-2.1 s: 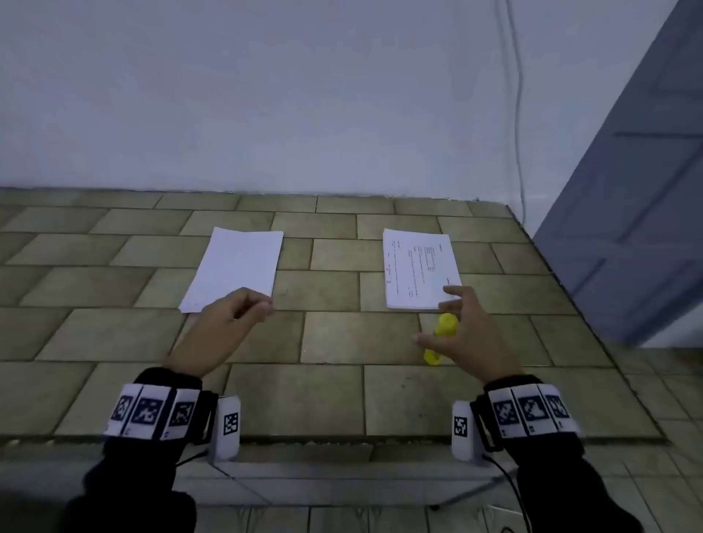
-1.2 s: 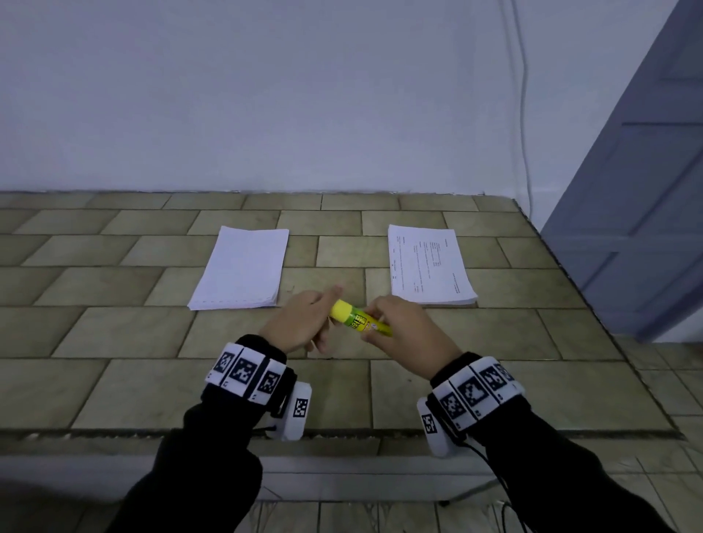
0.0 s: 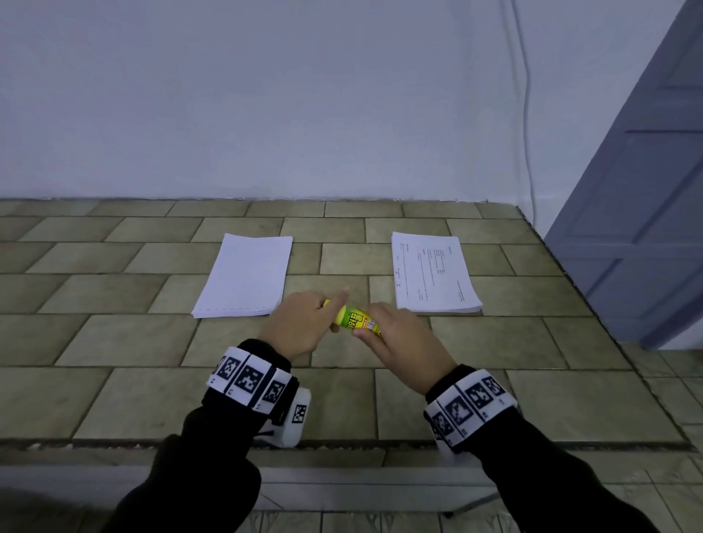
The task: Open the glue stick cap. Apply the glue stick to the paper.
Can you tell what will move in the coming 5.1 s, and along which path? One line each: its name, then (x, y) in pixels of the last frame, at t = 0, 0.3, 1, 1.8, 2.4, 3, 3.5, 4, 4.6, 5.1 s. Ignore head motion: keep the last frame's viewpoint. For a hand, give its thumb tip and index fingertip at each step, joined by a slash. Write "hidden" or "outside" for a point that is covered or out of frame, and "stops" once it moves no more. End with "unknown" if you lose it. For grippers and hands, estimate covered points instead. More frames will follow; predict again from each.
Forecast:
yellow glue stick: (360, 321) (363, 322) (367, 333) (352, 317) (353, 320) (396, 312) (389, 321) (385, 321) (367, 306) (355, 309)
yellow glue stick cap: (330, 307) (331, 306) (329, 313) (318, 300) (299, 290) (281, 280) (231, 348) (214, 355) stops
left hand: (348, 285)/(333, 327) (353, 296)/(333, 319) (349, 301)/(324, 321) (341, 285)/(316, 320) (337, 284)/(322, 328) (299, 276)/(285, 288) (225, 352)/(224, 342) (321, 307)/(308, 289) (350, 298)/(353, 294) (338, 298)/(344, 301)
right hand: (353, 328)/(358, 314) (354, 326)/(359, 320) (355, 324)/(357, 342) (342, 319)/(346, 312) (342, 325)/(346, 312) (394, 317)/(389, 319) (382, 327)/(385, 323) (379, 328)/(380, 319) (373, 336)/(386, 314) (379, 315)/(377, 325)

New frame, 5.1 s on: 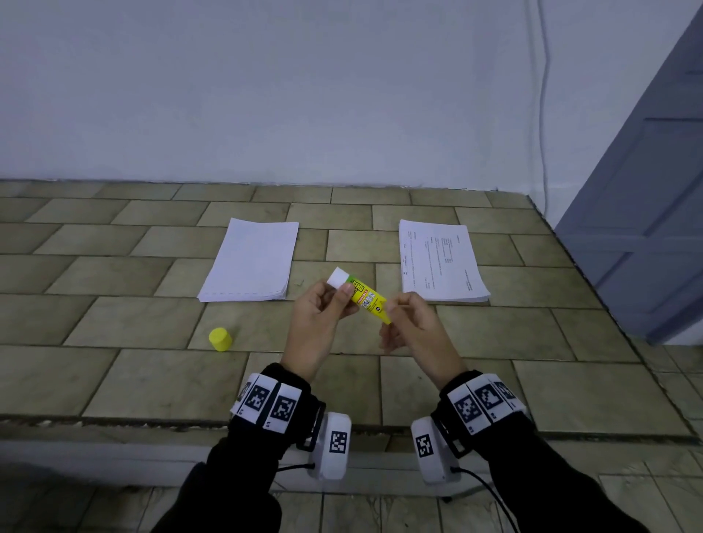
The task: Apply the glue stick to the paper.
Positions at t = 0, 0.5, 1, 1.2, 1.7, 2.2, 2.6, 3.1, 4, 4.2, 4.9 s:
yellow glue stick: (362, 296) (368, 303) (364, 297) (361, 295) (359, 297) (358, 295) (359, 292) (358, 290) (378, 304) (392, 302) (395, 309)
left hand: (346, 284)/(351, 287) (350, 294)/(355, 292) (348, 289)/(354, 287) (341, 286)/(349, 286) (339, 288)/(346, 289) (340, 286)/(345, 286) (340, 285)/(346, 285) (338, 285)/(344, 283) (383, 298)/(368, 294) (370, 278)/(362, 278) (278, 283)/(249, 286)
right hand: (386, 302)/(384, 312) (397, 294)/(378, 325) (392, 295)/(382, 322) (382, 306)/(382, 319) (385, 305)/(382, 316) (384, 305)/(382, 314) (379, 308)/(379, 309) (380, 306)/(378, 313) (365, 309)/(373, 294) (379, 305)/(385, 295) (383, 312)/(390, 302)

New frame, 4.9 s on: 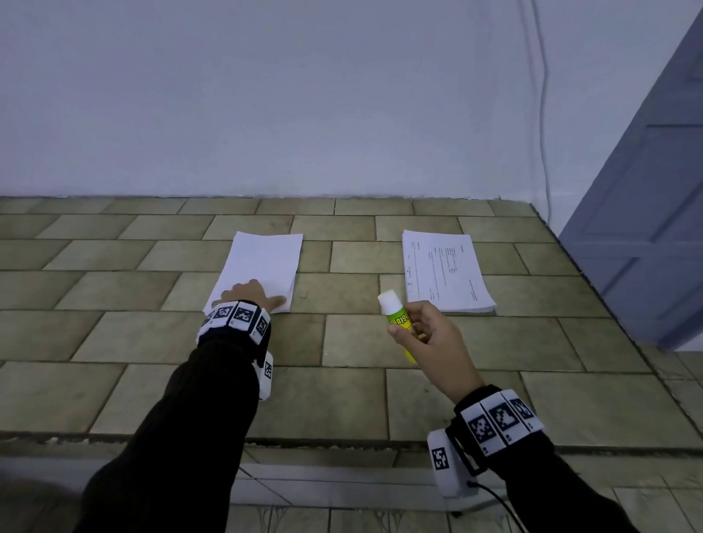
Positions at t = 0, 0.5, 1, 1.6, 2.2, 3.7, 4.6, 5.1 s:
yellow glue stick: (400, 322) (437, 301) (429, 316) (368, 339) (330, 321) (319, 354) (378, 368) (336, 393)
blank white paper sheet: (258, 270) (352, 265) (376, 374) (371, 386) stops
left hand: (282, 296)/(254, 298) (339, 318)/(325, 304) (317, 411)/(344, 361) (334, 386)/(310, 346) (333, 391)/(312, 348) (335, 397)/(313, 334) (310, 370)/(312, 337) (309, 370)/(312, 337)
right hand: (388, 324)/(394, 314) (428, 298)/(432, 294) (418, 322)/(420, 309) (363, 348)/(369, 326) (321, 333)/(329, 305) (311, 363)/(317, 352) (373, 378)/(381, 375) (330, 408)/(335, 395)

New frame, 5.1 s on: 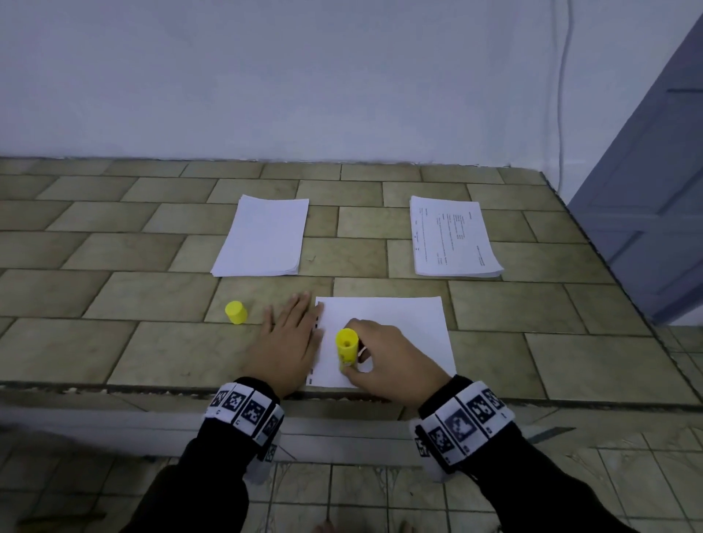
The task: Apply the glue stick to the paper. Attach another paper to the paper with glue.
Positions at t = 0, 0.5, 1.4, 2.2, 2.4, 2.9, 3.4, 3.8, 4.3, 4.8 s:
yellow glue stick: (347, 348) (459, 346) (332, 300) (381, 352) (377, 327) (407, 303) (434, 328) (432, 280) (469, 282) (497, 272)
left hand: (319, 329)/(320, 299) (316, 328)/(320, 300) (315, 327)/(319, 302) (337, 338)/(321, 299) (340, 344)/(321, 299) (340, 344)/(320, 297) (340, 344)/(320, 298) (340, 345)/(319, 298) (339, 342)/(320, 297) (334, 339)/(316, 298)
right hand: (341, 362)/(346, 351) (448, 362)/(453, 350) (330, 315)/(331, 299) (374, 365)/(377, 351) (372, 338)/(376, 329) (403, 320)/(408, 308) (428, 343)/(426, 327) (427, 296)/(430, 277) (465, 293)/(472, 281) (481, 278)/(515, 260)

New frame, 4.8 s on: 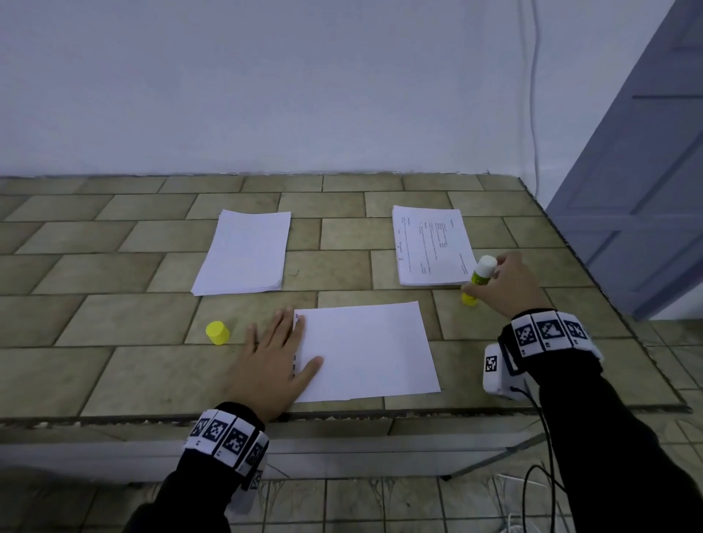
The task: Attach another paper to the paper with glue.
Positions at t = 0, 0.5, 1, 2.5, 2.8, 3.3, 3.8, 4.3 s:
printed paper sheet: (433, 245) (433, 243) (431, 240) (366, 321) (364, 335) (364, 350) stops
left hand: (318, 356)/(300, 313) (311, 351)/(304, 314) (306, 346)/(299, 306) (311, 320)/(327, 308) (305, 337)/(314, 330) (305, 350)/(305, 327) (301, 338)/(310, 314) (303, 344)/(311, 322)
right hand: (465, 287)/(496, 267) (402, 262)/(409, 252) (413, 259)/(422, 255) (415, 330)/(415, 307) (410, 342)/(405, 311) (411, 362)/(403, 324) (409, 366)/(407, 330) (419, 362)/(412, 331)

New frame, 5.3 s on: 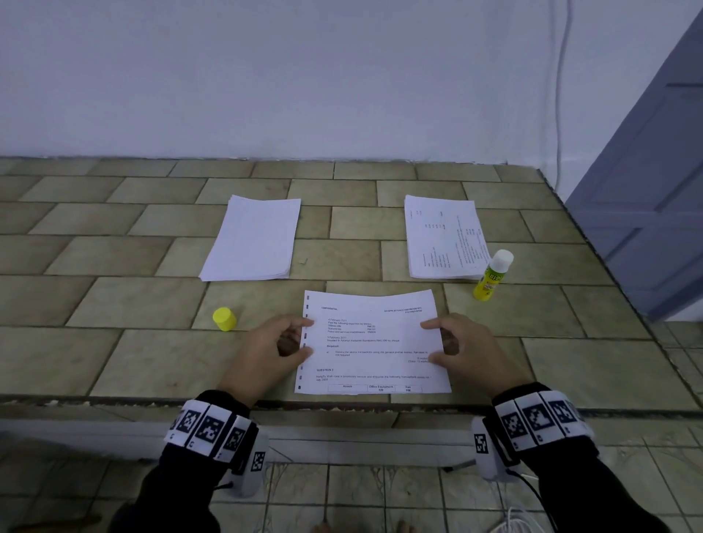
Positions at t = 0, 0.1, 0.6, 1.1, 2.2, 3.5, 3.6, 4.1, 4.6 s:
printed paper sheet: (372, 343) (372, 342) (371, 345) (371, 346) (371, 346) (376, 348) (375, 348) (374, 269) (351, 240)
left hand: (310, 349)/(312, 323) (309, 350)/(312, 324) (308, 351)/(311, 325) (339, 328)/(328, 308) (339, 334)/(328, 307) (347, 335)/(325, 297) (347, 335)/(325, 297) (345, 331)/(319, 288) (344, 332)/(326, 295)
right hand: (429, 353)/(422, 324) (430, 352)/(421, 324) (429, 352)/(420, 326) (390, 353)/(392, 338) (379, 338)/(393, 301) (400, 316)/(404, 304) (403, 312)/(405, 302) (436, 253)/(426, 247) (382, 268)/(386, 254)

